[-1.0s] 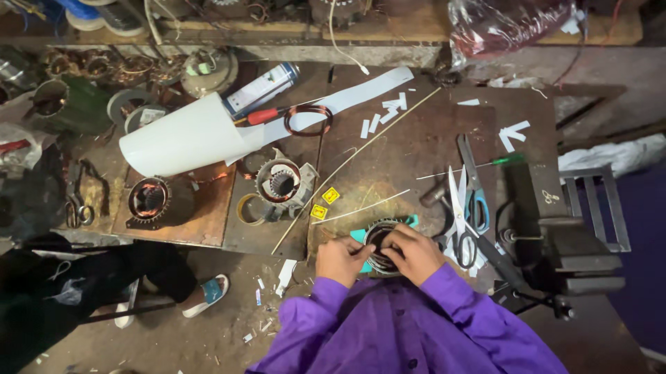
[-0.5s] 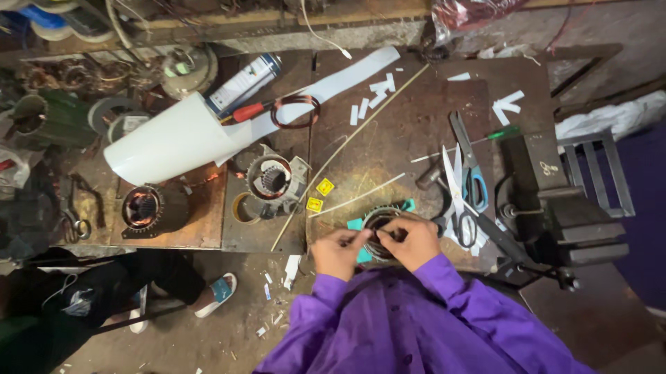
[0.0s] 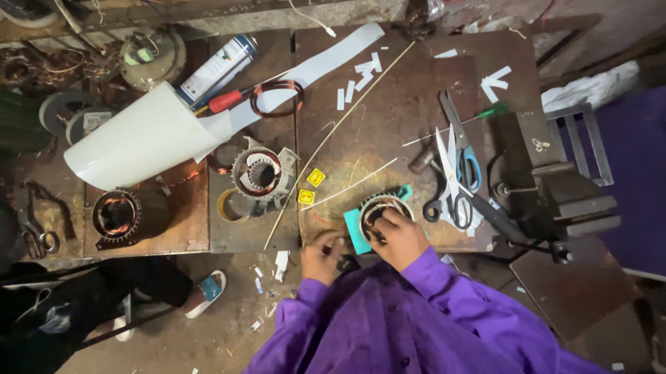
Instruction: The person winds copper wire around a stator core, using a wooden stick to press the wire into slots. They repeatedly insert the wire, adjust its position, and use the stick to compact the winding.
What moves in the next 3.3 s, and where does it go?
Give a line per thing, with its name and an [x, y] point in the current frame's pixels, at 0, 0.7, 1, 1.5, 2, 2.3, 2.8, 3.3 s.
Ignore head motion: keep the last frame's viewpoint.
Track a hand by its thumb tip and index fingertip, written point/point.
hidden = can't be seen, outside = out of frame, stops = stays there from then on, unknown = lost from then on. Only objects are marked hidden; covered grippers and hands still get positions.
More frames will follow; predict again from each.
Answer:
left hand: [342, 241]/[340, 235] [355, 239]/[352, 225] [355, 242]/[352, 227] [351, 245]/[351, 229] [347, 240]/[351, 236] [352, 235]/[357, 232] stops

